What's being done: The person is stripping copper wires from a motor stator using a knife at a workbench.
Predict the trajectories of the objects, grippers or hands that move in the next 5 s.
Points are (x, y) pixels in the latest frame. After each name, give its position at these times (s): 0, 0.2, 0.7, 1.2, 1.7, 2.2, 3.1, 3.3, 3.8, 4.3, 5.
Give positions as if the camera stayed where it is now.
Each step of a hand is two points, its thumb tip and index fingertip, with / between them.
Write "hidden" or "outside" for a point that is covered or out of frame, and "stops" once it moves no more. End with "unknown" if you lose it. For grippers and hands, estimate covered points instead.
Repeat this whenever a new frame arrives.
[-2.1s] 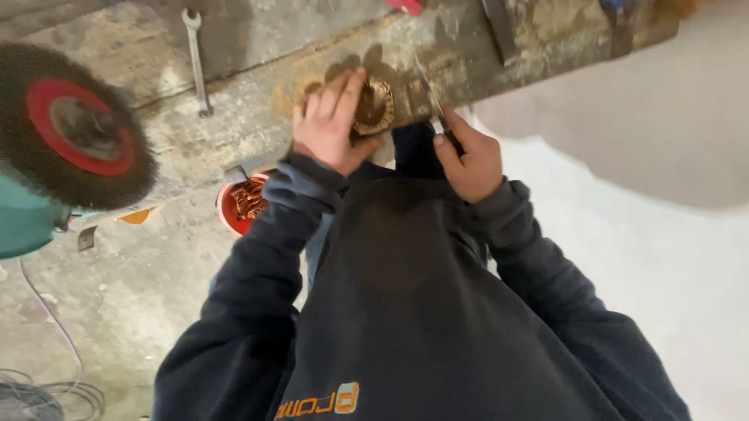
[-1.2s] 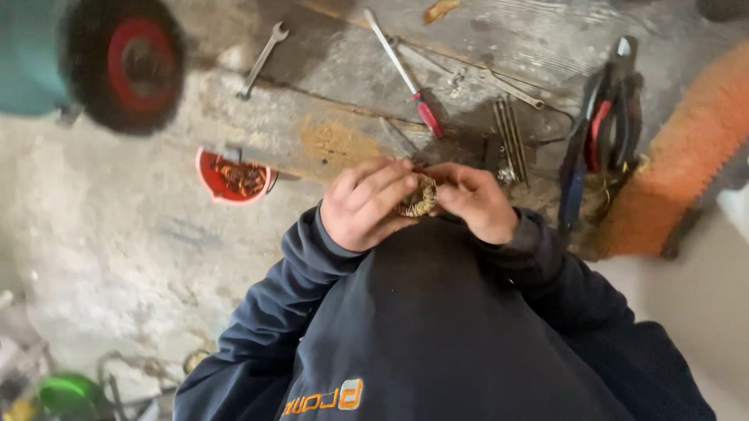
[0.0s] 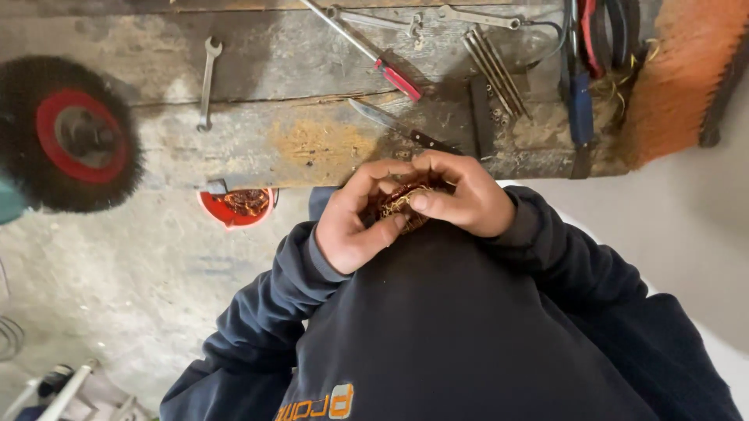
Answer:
ring-shaped copper wire coil: (406, 203) (406, 210) (398, 210) (399, 210) (398, 208) (402, 211) (409, 212) (414, 210) (435, 209) (393, 238) (397, 251)
left hand: (400, 222)/(407, 171) (394, 218)/(395, 173) (397, 218)/(396, 175) (392, 207)/(402, 178) (400, 211)/(397, 184) (409, 218)/(411, 188) (407, 222)/(405, 207) (411, 222)/(407, 205) (434, 222)/(435, 201) (393, 264)/(392, 238) (401, 276)/(403, 256)
right hand: (415, 200)/(406, 185) (410, 208)/(409, 191) (404, 211)/(404, 173) (409, 202)/(420, 193) (415, 221)/(406, 206) (408, 207)/(417, 190) (430, 227)/(423, 198) (453, 406)/(452, 316) outside (407, 148)/(419, 146) (402, 149)/(410, 133)

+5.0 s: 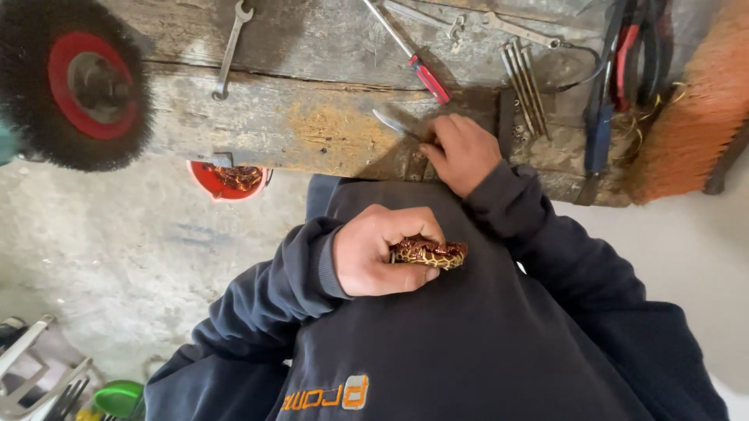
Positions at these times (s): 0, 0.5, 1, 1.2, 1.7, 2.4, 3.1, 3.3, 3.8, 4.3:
ring-shaped copper wire coil: (427, 253) (433, 242) (428, 238) (425, 237) (425, 238) (429, 220) (438, 210) (436, 213) (445, 198) (449, 198)
dark-handled knife: (425, 141) (482, 243) (465, 235) (460, 234) (462, 229) (457, 208) (451, 191) (455, 187) (466, 178) (475, 173)
left hand: (429, 279)/(434, 259) (425, 258)/(440, 239) (422, 249)/(445, 214) (421, 252)/(447, 199) (420, 249)/(449, 199) (431, 223)/(447, 182) (441, 210)/(448, 175) (438, 213)/(449, 177) (451, 201)/(462, 170) (453, 200)/(464, 168)
right hand: (423, 149)/(434, 134) (479, 246)/(478, 230) (433, 255)/(482, 236) (429, 250)/(476, 231) (430, 247)/(472, 225) (433, 217)/(466, 200) (437, 203)/(460, 183) (440, 198)/(464, 180) (449, 193)/(474, 175) (461, 187)/(470, 164)

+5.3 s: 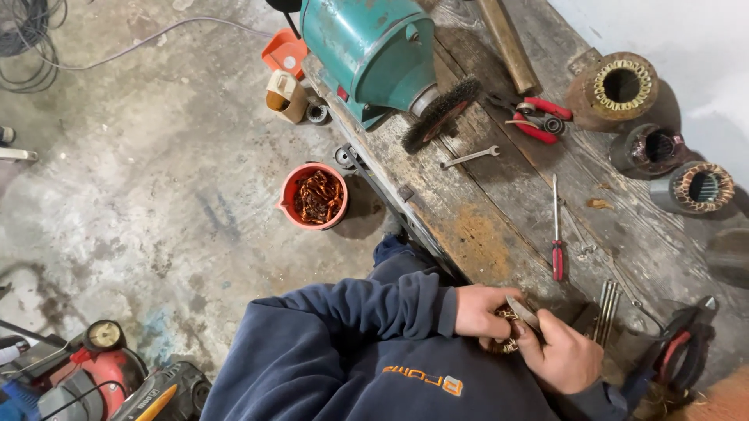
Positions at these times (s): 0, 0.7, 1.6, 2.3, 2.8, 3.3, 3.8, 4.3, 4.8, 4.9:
ring-shaped copper wire coil: (503, 329) (501, 330) (522, 322) (517, 321) (510, 318) (503, 312) (494, 314) (491, 315) stops
dark-handled knife: (541, 326) (529, 285) (565, 367) (558, 359) (542, 339) (533, 335) (527, 339) (524, 340) (519, 347) (517, 349)
left hand: (512, 332)/(525, 319) (497, 335)/(520, 328) (511, 328)/(544, 327) (512, 331)/(536, 322) (504, 329)/(517, 318) (505, 330)/(512, 320) (495, 331)/(502, 322) (492, 329)/(495, 317) (497, 333)/(503, 323) (495, 334)/(501, 324)
right hand: (516, 325)/(535, 324) (521, 275)/(529, 291) (559, 361)/(562, 364) (555, 358)/(567, 366) (537, 350)/(549, 318) (532, 358)/(541, 318) (523, 355)/(535, 320) (520, 357)/(531, 322) (513, 359)/(527, 327) (512, 363)/(525, 330)

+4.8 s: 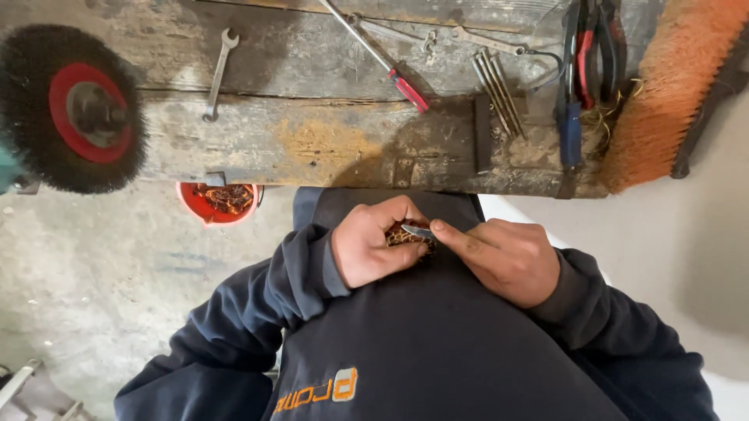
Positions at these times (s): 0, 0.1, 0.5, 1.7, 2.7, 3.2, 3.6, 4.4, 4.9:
ring-shaped copper wire coil: (410, 237) (410, 239) (410, 238) (398, 226) (399, 218) (405, 206) (412, 208) (418, 202) (421, 202)
dark-handled knife: (451, 241) (452, 243) (455, 240) (448, 228) (441, 215) (439, 183) (446, 182) (468, 198) (468, 204)
left hand: (422, 248)/(421, 232) (421, 250)/(421, 233) (419, 248)/(423, 231) (409, 250)/(417, 211) (407, 237)/(411, 207) (415, 208)/(415, 183) (423, 211)/(423, 187) (429, 202)/(432, 178) (419, 178)/(429, 174)
right hand: (461, 248)/(437, 224) (464, 251)/(439, 226) (466, 252)/(442, 225) (422, 239)/(425, 220) (427, 227)/(427, 208) (416, 196)/(416, 169) (430, 199)/(426, 173) (433, 198)/(436, 173) (445, 209)/(426, 183)

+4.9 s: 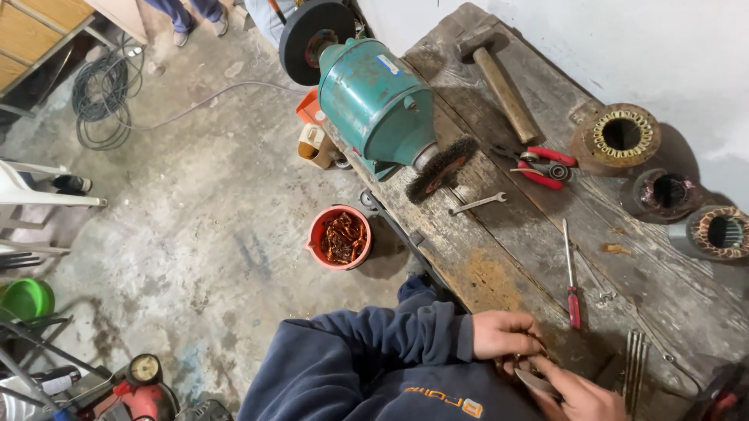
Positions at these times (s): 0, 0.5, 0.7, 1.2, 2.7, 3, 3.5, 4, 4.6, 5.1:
ring-shaped copper wire coil: (518, 360) (525, 359) (527, 346) (528, 354) (524, 356) (532, 351) stops
dark-handled knife: (557, 396) (561, 368) (577, 377) (578, 386) (565, 388) (564, 383) (551, 379) (559, 366) (554, 362) (563, 366)
left hand: (535, 345)/(540, 349) (519, 355)/(536, 333) (529, 352)/(548, 326) (523, 349)/(522, 349) (537, 333)/(519, 334) (546, 330)/(540, 327) (538, 325)/(524, 328) (545, 325)/(526, 324) (539, 330)/(519, 327) (537, 325)/(521, 325)
right hand: (533, 383)/(536, 352) (544, 360)/(550, 349) (544, 362)/(555, 349) (539, 376)/(549, 362) (529, 377)/(541, 350) (532, 370)/(543, 350) (537, 345)/(549, 342) (537, 339)/(555, 339) (539, 354)/(551, 345) (533, 342)/(559, 348)

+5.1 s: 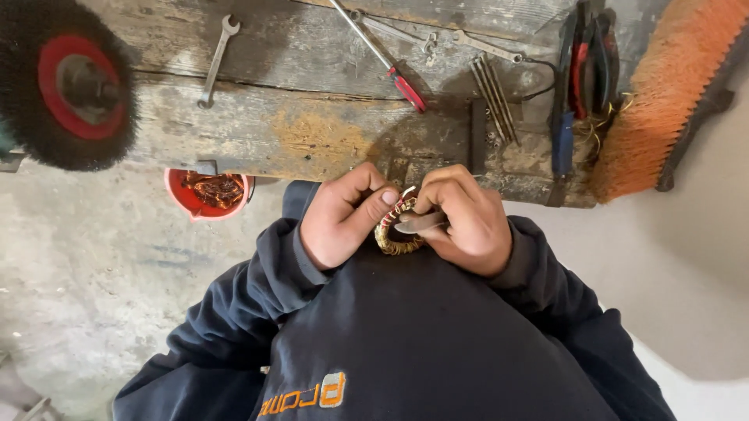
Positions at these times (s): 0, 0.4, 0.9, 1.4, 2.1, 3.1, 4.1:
dark-handled knife: (441, 218) (429, 221) (443, 236) (428, 253) (449, 249) (466, 243) (471, 226)
left hand: (393, 195)/(383, 204) (394, 193)/(384, 203) (399, 208)/(392, 207) (397, 205)/(391, 205) (390, 220)/(409, 199) (408, 243)/(419, 199) (408, 225)/(414, 203)
right hand: (403, 215)/(424, 205) (413, 211)/(413, 202) (407, 220)/(427, 214) (412, 227)/(411, 219) (407, 222)/(413, 206) (422, 224)/(430, 213) (462, 231)/(461, 214)

